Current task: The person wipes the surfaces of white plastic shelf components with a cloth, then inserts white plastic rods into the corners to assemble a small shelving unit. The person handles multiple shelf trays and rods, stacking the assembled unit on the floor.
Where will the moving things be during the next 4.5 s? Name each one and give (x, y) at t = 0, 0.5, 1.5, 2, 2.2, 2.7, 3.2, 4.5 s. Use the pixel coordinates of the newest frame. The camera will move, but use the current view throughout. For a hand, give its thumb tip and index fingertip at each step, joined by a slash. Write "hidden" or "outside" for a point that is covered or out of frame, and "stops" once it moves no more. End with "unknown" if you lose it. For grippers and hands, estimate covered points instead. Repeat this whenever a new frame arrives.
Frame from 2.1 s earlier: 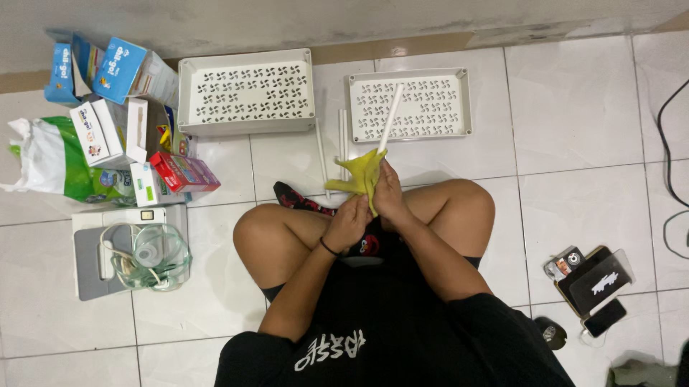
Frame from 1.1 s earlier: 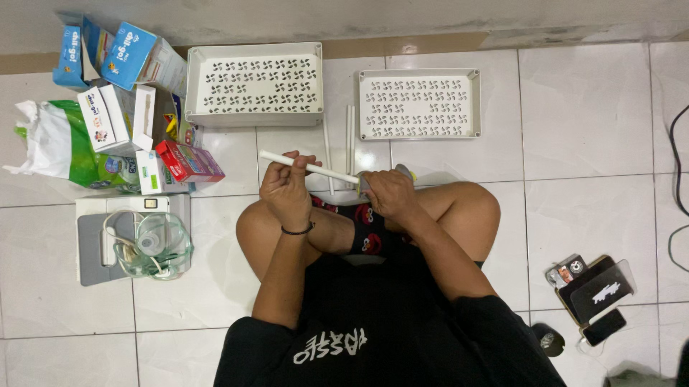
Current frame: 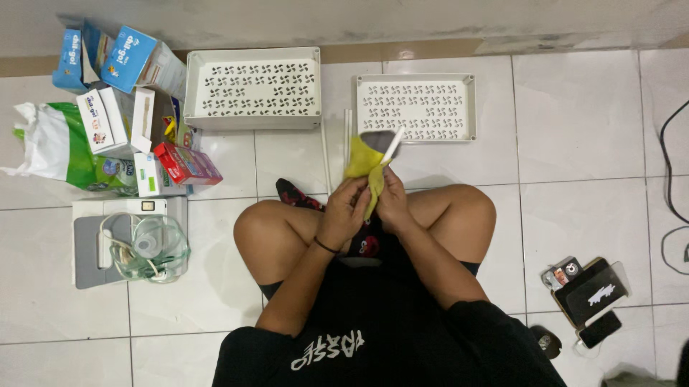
white plastic rod: (386, 158) (387, 138) (388, 192) (331, 142) (334, 138) (337, 146) (337, 146) hidden
yellow and grey cloth: (368, 159) (345, 185) (431, 137) (448, 155) (449, 158) (438, 151) (433, 147) (366, 161)
white perforated shelf tray: (253, 85) (253, 85) (253, 85) (253, 85) (253, 85) (251, 81) (269, 93) (333, 100)
left hand: (369, 190)/(370, 180) (359, 198)/(361, 197) (361, 228)/(363, 237) (338, 173)/(331, 171) (342, 174)/(330, 175) (279, 103)/(283, 120) (289, 139)/(280, 138) (305, 157)/(292, 138)
right hand: (376, 175)/(370, 166) (367, 173)/(355, 170) (480, 123)/(464, 115) (489, 142)/(475, 131) (481, 146)/(469, 136) (467, 138)/(457, 130) (465, 136)/(454, 127) (366, 200)/(352, 184)

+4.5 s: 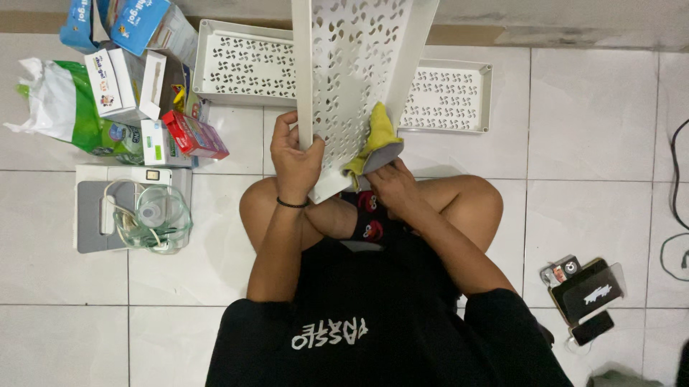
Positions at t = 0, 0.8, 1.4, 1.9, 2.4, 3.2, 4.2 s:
yellow and grey cloth: (377, 145) (361, 144) (405, 94) (362, 141) (372, 127) (376, 141) (371, 139)
white perforated shelf tray: (355, 75) (361, 82) (358, 93) (369, 92) (374, 90) (379, 96) (361, 93)
left hand: (318, 137)/(306, 116) (336, 166)/(333, 156) (303, 153)/(308, 143) (303, 153)/(304, 142) (303, 139)/(306, 130) (310, 130)/(318, 132) (296, 130)/(305, 131)
right hand: (374, 185)/(362, 168) (343, 188)/(344, 179) (382, 137)/(383, 128) (334, 198)/(321, 179) (358, 165)/(350, 137) (356, 172)/(343, 159) (399, 137)/(394, 125)

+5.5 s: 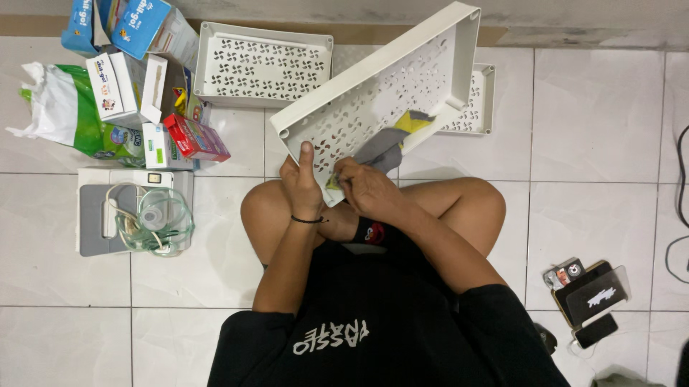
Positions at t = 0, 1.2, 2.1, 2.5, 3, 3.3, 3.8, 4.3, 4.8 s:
yellow and grey cloth: (385, 145) (372, 166) (369, 160) (362, 168) (394, 142) (388, 139) (365, 156) (400, 139) (392, 154)
white perforated shelf tray: (379, 102) (381, 110) (366, 104) (367, 100) (364, 108) (358, 103) (360, 108) (352, 106) (352, 114)
left hand: (306, 146)/(313, 134) (308, 146)/(314, 143) (293, 136)/(307, 129) (292, 140)/(309, 133) (299, 135)/(309, 130) (311, 157)/(305, 136) (305, 148)/(309, 136) (276, 141)/(296, 125) (344, 162)/(320, 132)
right hand: (342, 180)/(348, 172) (344, 209)/(332, 188) (347, 193)/(341, 185) (344, 203)/(337, 200) (386, 165)/(378, 158) (382, 164)/(373, 156) (354, 181)/(352, 172) (401, 153)/(398, 142) (395, 162)/(396, 148)

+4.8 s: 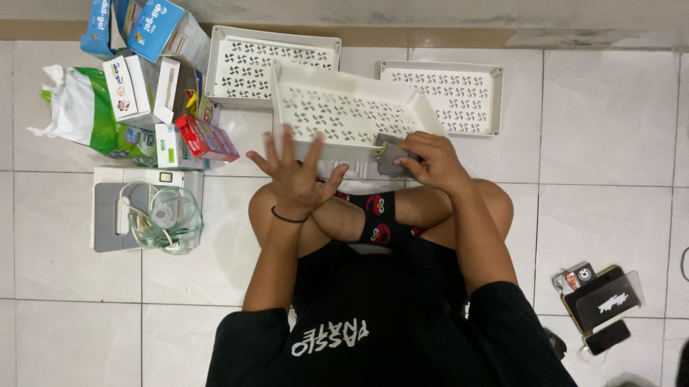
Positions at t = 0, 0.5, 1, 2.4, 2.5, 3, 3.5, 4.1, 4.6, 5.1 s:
yellow and grey cloth: (394, 154) (377, 160) (384, 156) (370, 161) (378, 153) (369, 167) (380, 160) (357, 162) (376, 159) (429, 111)
white perforated shelf tray: (353, 114) (339, 119) (307, 106) (305, 81) (297, 84) (329, 86) (314, 90) (362, 82) (369, 94) (367, 109)
left hand: (345, 161)/(320, 132) (350, 152)/(332, 175) (315, 146)/(302, 170) (311, 150)/(312, 141) (307, 150)/(308, 139) (310, 130)/(316, 133) (299, 128)/(308, 133) (336, 160)/(336, 152) (323, 161)/(324, 153) (310, 164)/(313, 152)
right hand: (397, 161)/(398, 147) (359, 182)/(357, 168) (379, 179)/(380, 171) (363, 186)/(356, 183) (372, 172)/(366, 171) (365, 188)/(356, 185) (386, 179)/(374, 173) (346, 189)/(349, 177) (376, 173)/(370, 175) (429, 124)/(418, 125)

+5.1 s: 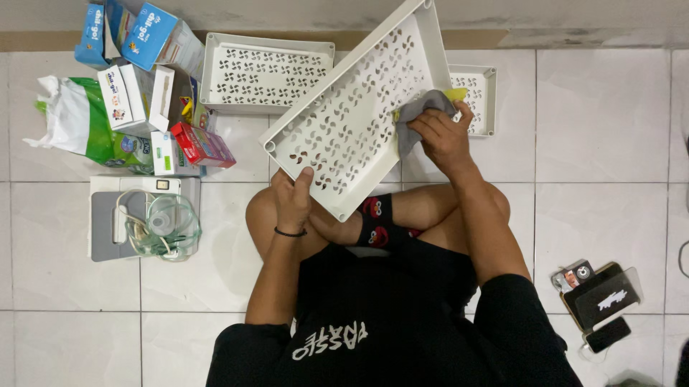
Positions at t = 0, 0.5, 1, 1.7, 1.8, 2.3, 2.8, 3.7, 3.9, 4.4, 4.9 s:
yellow and grey cloth: (423, 112) (351, 180) (416, 118) (361, 167) (385, 145) (378, 152) (356, 171) (356, 181) (359, 175) (354, 184) (345, 181)
white perforated shelf tray: (361, 111) (360, 116) (344, 123) (355, 110) (345, 119) (329, 83) (292, 92) (318, 96) (344, 87) (352, 88) (388, 104)
left hand: (306, 167)/(309, 156) (306, 157)/(308, 151) (276, 165)/(279, 150) (287, 152)/(292, 141) (274, 151)/(282, 140) (329, 177)/(319, 142) (318, 158)/(319, 153) (312, 168)/(307, 148) (332, 195)/(324, 159) (316, 179)/(318, 161) (311, 175)/(315, 161)
right hand: (423, 125)/(412, 125) (340, 207)/(334, 201) (415, 135)/(408, 134) (354, 193)/(348, 189) (374, 168)/(369, 167) (382, 170)/(374, 160) (355, 189)/(351, 181) (365, 191)/(356, 183) (367, 184)/(361, 174) (363, 187)/(361, 185) (346, 195)/(338, 187)

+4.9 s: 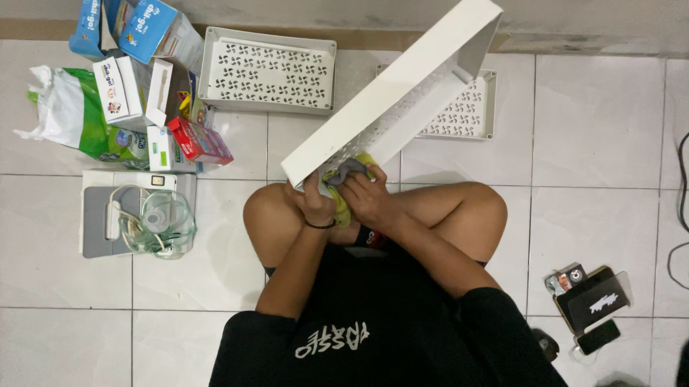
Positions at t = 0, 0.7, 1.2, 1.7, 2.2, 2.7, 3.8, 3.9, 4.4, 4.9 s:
yellow and grey cloth: (347, 178) (438, 175) (383, 145) (361, 169) (374, 148) (367, 161) (371, 164) (357, 177) (376, 158) (356, 189)
white perforated shelf tray: (393, 102) (393, 99) (388, 98) (404, 102) (393, 97) (385, 93) (390, 103) (399, 104) (373, 101) (369, 97)
left hand: (312, 171)/(317, 157) (306, 156)/(311, 146) (302, 152)/(305, 139) (305, 150)/(311, 144) (295, 147)/(299, 132) (300, 141)/(307, 135) (306, 136)/(313, 129) (312, 138)/(317, 132) (297, 138)/(302, 131) (284, 138)/(287, 127)
right hand: (347, 193)/(339, 185) (445, 155)/(460, 149) (365, 170)/(369, 162) (340, 187)/(329, 177) (378, 166)/(370, 159) (340, 186)/(330, 177) (353, 190)/(342, 188) (354, 194)/(349, 196) (353, 185)/(337, 169) (352, 211)/(342, 202)

